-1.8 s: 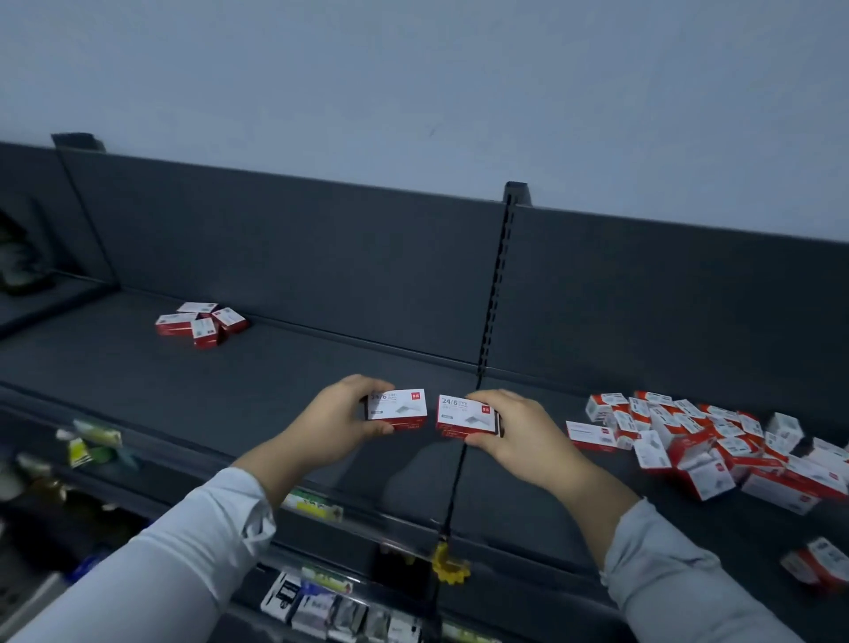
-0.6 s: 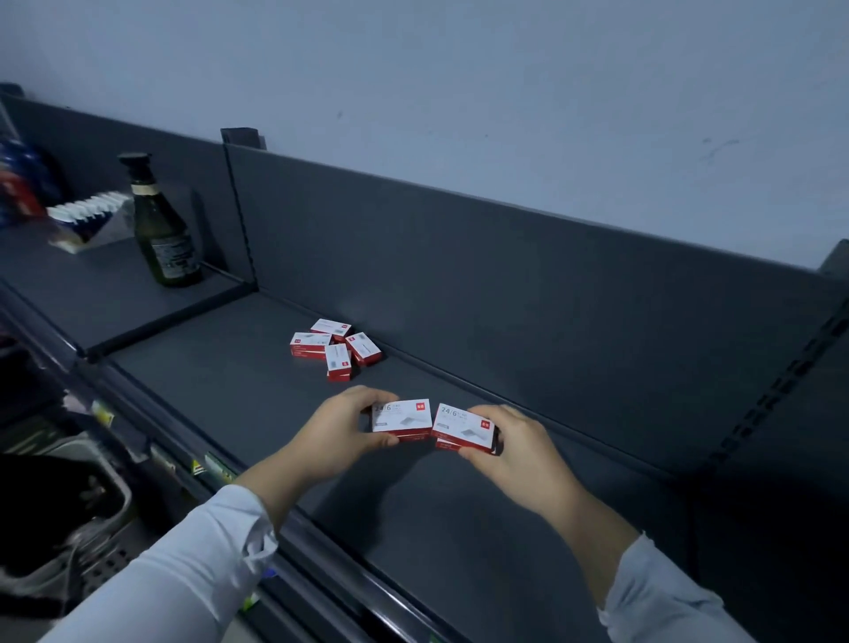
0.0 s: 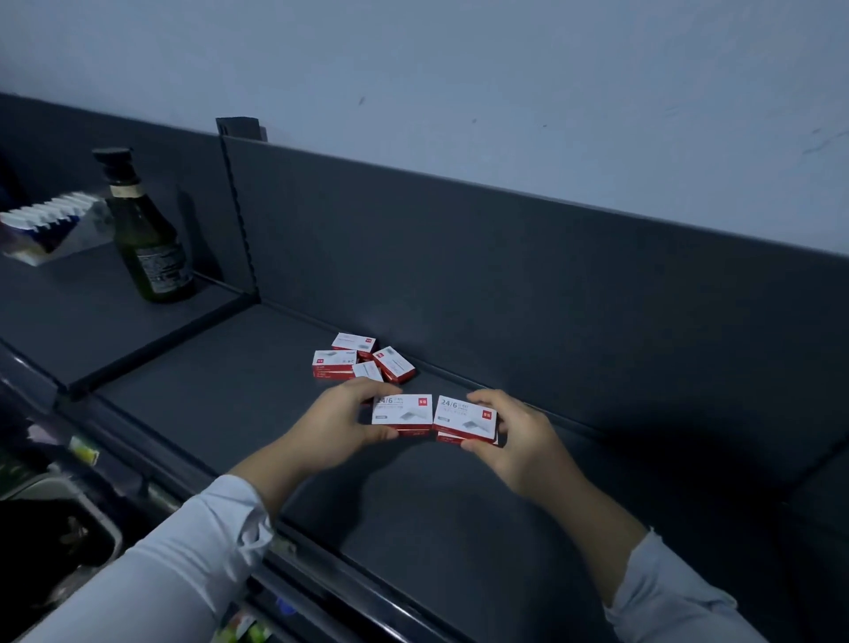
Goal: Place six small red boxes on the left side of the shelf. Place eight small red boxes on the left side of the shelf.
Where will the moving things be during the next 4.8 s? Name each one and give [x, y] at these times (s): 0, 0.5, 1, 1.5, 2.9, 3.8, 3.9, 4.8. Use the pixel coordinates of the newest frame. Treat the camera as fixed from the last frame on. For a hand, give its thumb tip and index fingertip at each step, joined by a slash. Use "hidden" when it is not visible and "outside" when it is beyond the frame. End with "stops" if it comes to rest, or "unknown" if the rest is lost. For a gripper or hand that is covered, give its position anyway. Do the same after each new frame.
stack of small red and white staple boxes: [402, 412] [308, 381] [281, 400] [306, 379] [298, 374] hidden hidden hidden
stack of small red and white staple boxes: [466, 420] [368, 397] [334, 420] [353, 401] hidden hidden hidden hidden
left hand: [395, 434]/[403, 399] [307, 404]/[324, 370] [276, 423]/[292, 393] [306, 396]/[312, 370] [378, 398]/[404, 354] outside/[835, 573] outside outside
right hand: [466, 445]/[466, 402] [357, 414]/[374, 380] [319, 433]/[345, 410] [338, 413]/[363, 397] [424, 432]/[456, 390] outside outside outside

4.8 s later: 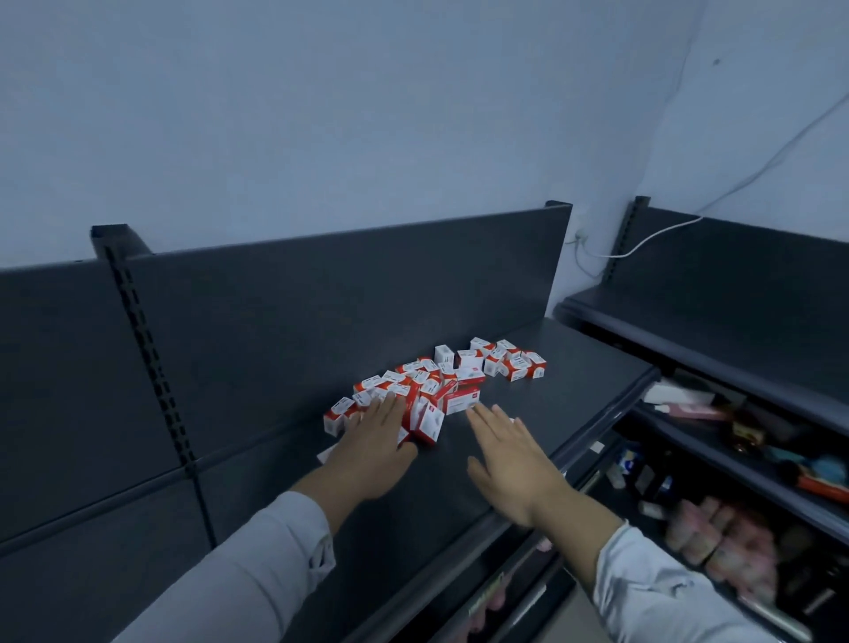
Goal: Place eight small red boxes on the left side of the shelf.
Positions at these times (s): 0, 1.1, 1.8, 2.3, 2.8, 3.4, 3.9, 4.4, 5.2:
stack of small red and white staple boxes: [462, 400] [462, 400] [462, 396] [467, 403] [462, 412] [459, 415] stops
stack of small red and white staple boxes: hidden hidden hidden [426, 395] [426, 395] [426, 395] [426, 395] [422, 397] [487, 385]
left hand: [409, 437]/[402, 390] [454, 390]/[438, 365] [447, 403]/[461, 365] [468, 406]/[466, 382] [468, 419]/[456, 400] [466, 423]/[455, 399] [465, 432]/[451, 407] [462, 433]/[447, 407] [463, 426]/[446, 404]
right hand: [469, 452]/[470, 399] [474, 400]/[455, 381] [469, 394]/[455, 378] [472, 395]/[461, 384] [480, 381]/[464, 370] [471, 381]/[440, 361] [452, 375]/[430, 360] [422, 392]/[401, 390] [485, 394]/[466, 376]

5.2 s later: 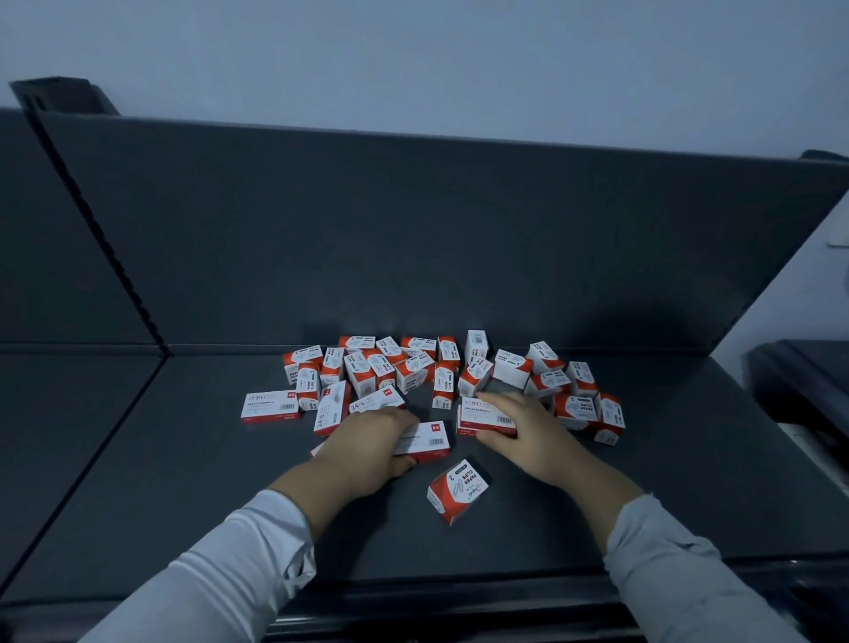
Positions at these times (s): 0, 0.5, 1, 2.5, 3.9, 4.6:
stack of small red and white staple boxes: [421, 440] [387, 414] [259, 431] outside outside outside
stack of small red and white staple boxes: [486, 416] [471, 402] [343, 409] outside outside outside
left hand: [417, 453]/[421, 412] [384, 430]/[385, 387] [266, 452]/[268, 410] outside outside outside
right hand: [480, 427]/[476, 389] [471, 413]/[462, 368] [351, 416]/[333, 367] outside outside outside

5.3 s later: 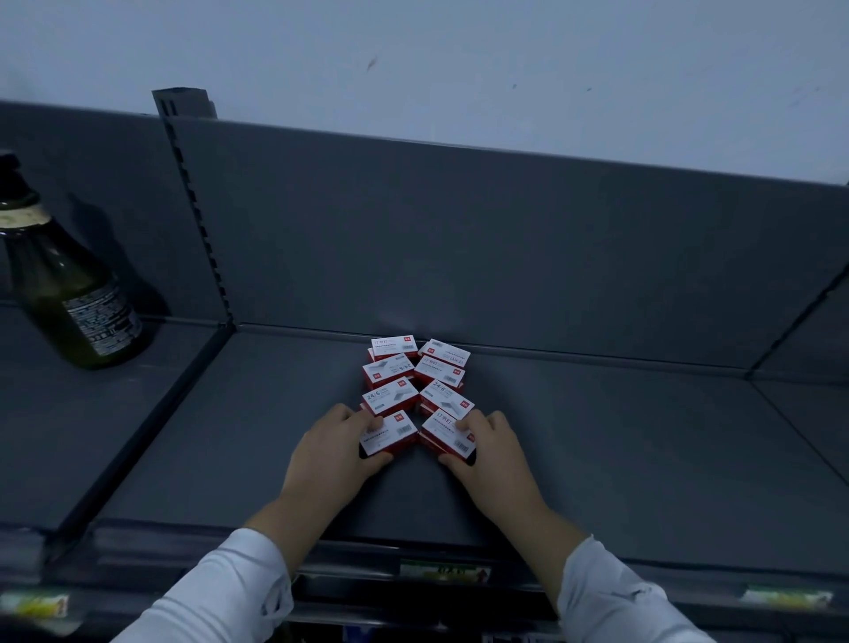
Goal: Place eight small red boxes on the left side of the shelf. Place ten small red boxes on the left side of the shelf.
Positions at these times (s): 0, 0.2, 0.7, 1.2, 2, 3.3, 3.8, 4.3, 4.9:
stack of small red and white staple boxes: [387, 434] [389, 434] [396, 437] [403, 441] hidden hidden hidden hidden hidden
left hand: [390, 449]/[380, 413] [393, 447]/[381, 410] [440, 417]/[416, 351] [599, 419]/[584, 356] outside outside outside outside outside
right hand: [441, 452]/[455, 424] [440, 450]/[456, 419] [507, 422]/[516, 376] [685, 437]/[689, 384] outside outside outside outside outside

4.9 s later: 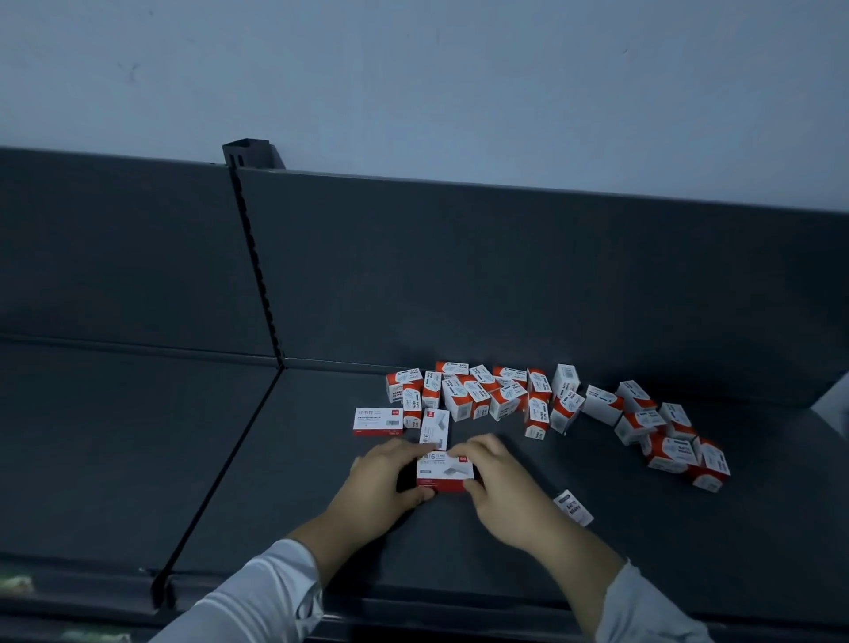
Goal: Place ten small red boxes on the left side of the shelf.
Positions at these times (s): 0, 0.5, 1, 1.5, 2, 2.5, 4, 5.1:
stack of small red and white staple boxes: [444, 471] [398, 473] [404, 481] [404, 481] [404, 481] [399, 471] [212, 475] outside
stack of small red and white staple boxes: [378, 422] [378, 422] [382, 420] [434, 427] [463, 447] [454, 453] [272, 481] outside
left hand: [433, 491]/[436, 438] [385, 476]/[391, 438] [377, 424]/[390, 397] [429, 430]/[438, 407] [444, 453]/[453, 418] [398, 489]/[410, 443] [203, 517]/[205, 466] outside
right hand: [464, 472]/[447, 447] [426, 439]/[424, 433] [437, 445]/[441, 421] [474, 471]/[463, 424] [458, 462]/[465, 414] [440, 470]/[455, 414] [273, 503]/[273, 454] outside

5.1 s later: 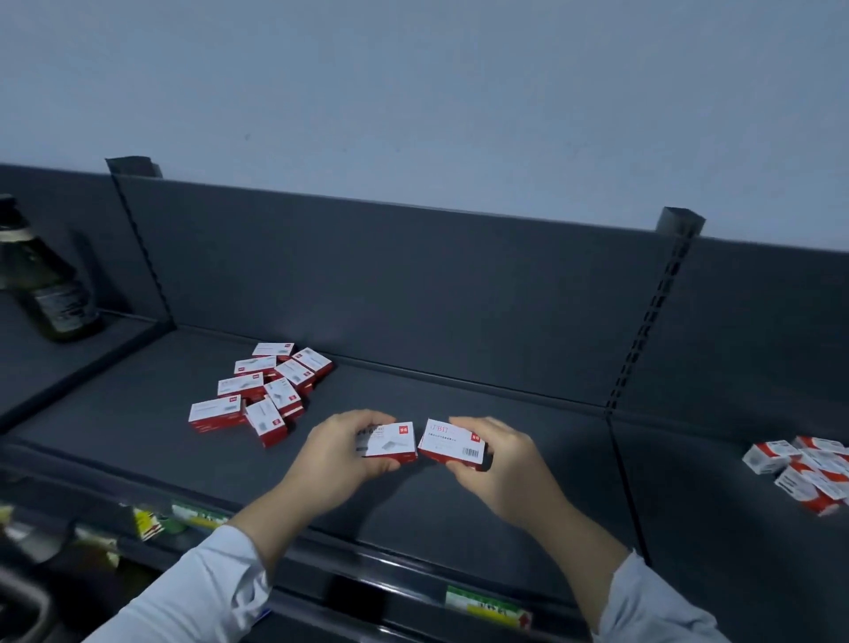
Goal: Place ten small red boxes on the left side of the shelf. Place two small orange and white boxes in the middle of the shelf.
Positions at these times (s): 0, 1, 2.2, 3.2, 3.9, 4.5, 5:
stack of small red and white staple boxes: [387, 441] [250, 374] [194, 433] [188, 425] [188, 425] hidden hidden
stack of small red and white staple boxes: [452, 444] [287, 358] [205, 432] [199, 425] [217, 434] hidden hidden
left hand: [396, 471]/[399, 431] [262, 391]/[261, 363] [198, 450]/[202, 424] [189, 404]/[207, 394] [397, 456]/[410, 397] outside/[692, 547] outside
right hand: [451, 466]/[446, 425] [304, 381]/[298, 356] [222, 455]/[243, 434] [243, 442]/[254, 417] [447, 499]/[489, 445] outside outside

